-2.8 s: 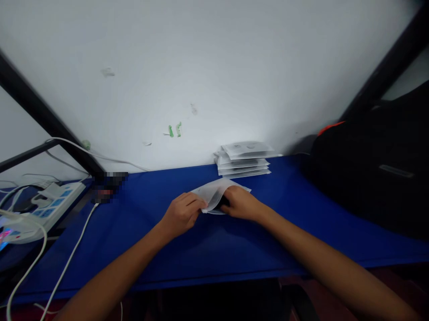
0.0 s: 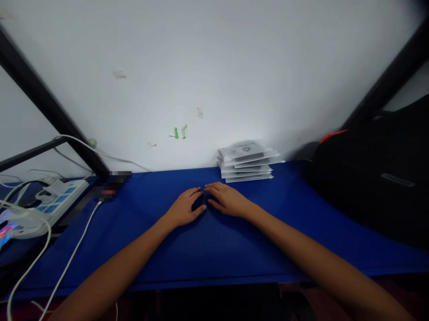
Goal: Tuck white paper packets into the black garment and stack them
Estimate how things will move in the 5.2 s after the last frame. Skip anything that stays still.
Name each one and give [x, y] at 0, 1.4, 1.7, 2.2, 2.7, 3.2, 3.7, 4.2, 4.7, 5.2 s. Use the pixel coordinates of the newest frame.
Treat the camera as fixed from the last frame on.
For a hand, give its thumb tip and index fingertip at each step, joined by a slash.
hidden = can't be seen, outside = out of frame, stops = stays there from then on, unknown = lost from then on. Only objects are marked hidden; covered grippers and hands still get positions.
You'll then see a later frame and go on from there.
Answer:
right hand: [212, 200]/[204, 191] [210, 210]/[206, 195] [210, 210]/[206, 195] [210, 210]/[206, 195] [210, 210]/[206, 195] [210, 210]/[206, 195] [210, 210]/[206, 195] [223, 191]/[214, 182] [257, 165]/[250, 154] [261, 161]/[257, 151]

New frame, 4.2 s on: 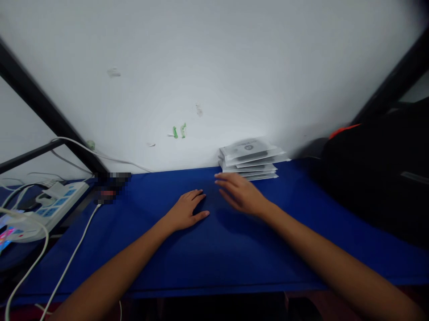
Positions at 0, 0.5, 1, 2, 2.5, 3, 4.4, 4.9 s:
frosted white zip packet: [246, 147] [246, 147] [245, 149] [199, 194] [205, 199] [199, 200] [203, 193] [206, 186]
right hand: [224, 192]/[214, 183] [260, 164]/[253, 152] [264, 160]/[260, 149] [225, 200]/[218, 202] [220, 210]/[214, 208] [222, 213]/[212, 209] [226, 199]/[221, 201] [233, 184]/[234, 186]

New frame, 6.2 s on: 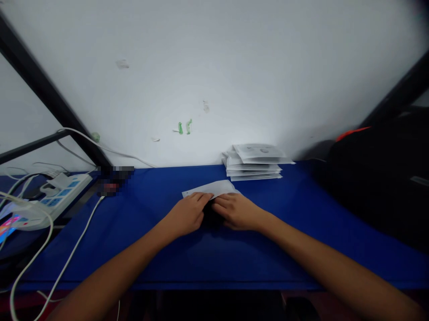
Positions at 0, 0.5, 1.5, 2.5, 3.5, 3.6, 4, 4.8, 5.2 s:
frosted white zip packet: [210, 190] [195, 178] [200, 173] stops
black fabric garment: [212, 218] [207, 227] [201, 217] [210, 201] [210, 200] [210, 200] [208, 205] [208, 210] [209, 209]
left hand: [199, 211]/[215, 196] [192, 191]/[192, 183] [202, 194]/[198, 179] [194, 206]/[194, 192] [191, 202]/[196, 192] [194, 211]/[197, 196] [187, 198]/[192, 197] [173, 199]/[183, 190] [189, 188]/[189, 186]
right hand: [220, 217]/[214, 212] [224, 229]/[208, 229] [220, 217]/[217, 219] [230, 201]/[234, 203] [234, 200]/[234, 200] [237, 200]/[235, 200] [233, 212]/[234, 199] [241, 181]/[239, 178] [242, 181]/[239, 182]

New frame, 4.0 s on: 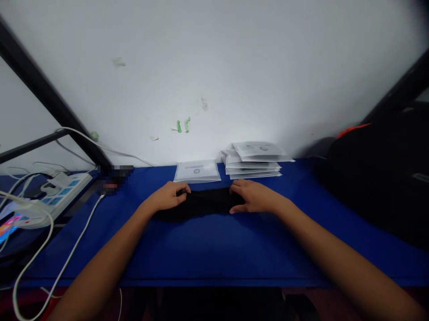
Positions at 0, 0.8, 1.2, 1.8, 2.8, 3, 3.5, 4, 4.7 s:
left hand: [186, 196]/[191, 195] [172, 197]/[182, 188] [187, 186]/[187, 185] [202, 225]/[207, 195] [196, 198]/[194, 196] [191, 189]/[189, 188] [187, 185]/[188, 182] [196, 224]/[193, 209] [189, 196]/[186, 194]
right hand: [232, 210]/[232, 197] [239, 179]/[238, 175] [240, 179]/[237, 180] [226, 197]/[224, 192] [226, 200]/[226, 196] [226, 200]/[226, 196] [224, 205]/[229, 201] [224, 215]/[227, 201] [230, 208]/[228, 195]

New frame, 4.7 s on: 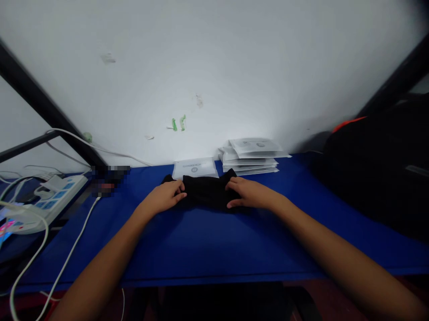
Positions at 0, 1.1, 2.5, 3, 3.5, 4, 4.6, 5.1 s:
frosted white zip packet: [255, 145] [255, 145] [203, 183] [190, 191] [206, 177] [211, 186] [210, 189] [210, 185]
black fabric garment: [206, 193] [209, 223] stops
black fabric garment: hidden hidden [204, 186] [206, 183] [209, 179] [211, 187] [210, 207] [207, 207]
left hand: [186, 195]/[184, 193] [185, 211]/[184, 212] [183, 184]/[189, 186] [211, 206]/[213, 204] [175, 173]/[177, 175] [189, 188]/[189, 190] [199, 198]/[198, 204] [188, 200]/[208, 187]
right hand: [229, 206]/[226, 192] [243, 183]/[243, 185] [222, 186]/[220, 182] [218, 202]/[214, 206] [238, 174]/[238, 177] [240, 177]/[232, 176] [216, 214]/[204, 198] [219, 213]/[209, 205]

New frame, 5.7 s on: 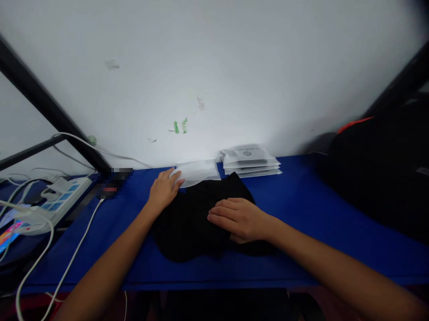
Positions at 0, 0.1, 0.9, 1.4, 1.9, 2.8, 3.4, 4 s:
black fabric garment: [214, 227] [213, 228] [213, 225] [208, 216] [206, 208] [211, 199] stops
left hand: [182, 180]/[180, 172] [184, 182]/[177, 173] [177, 180]/[174, 176] [212, 224]/[212, 190] [207, 219]/[211, 184] [194, 221]/[196, 193] [181, 202]/[189, 175] [169, 199]/[177, 181]
right hand: [223, 230]/[208, 221] [223, 228]/[207, 220] [225, 225]/[208, 218] [223, 220]/[206, 211] [223, 207]/[207, 201] [240, 187]/[226, 188] [244, 183]/[231, 184] [251, 181]/[239, 181]

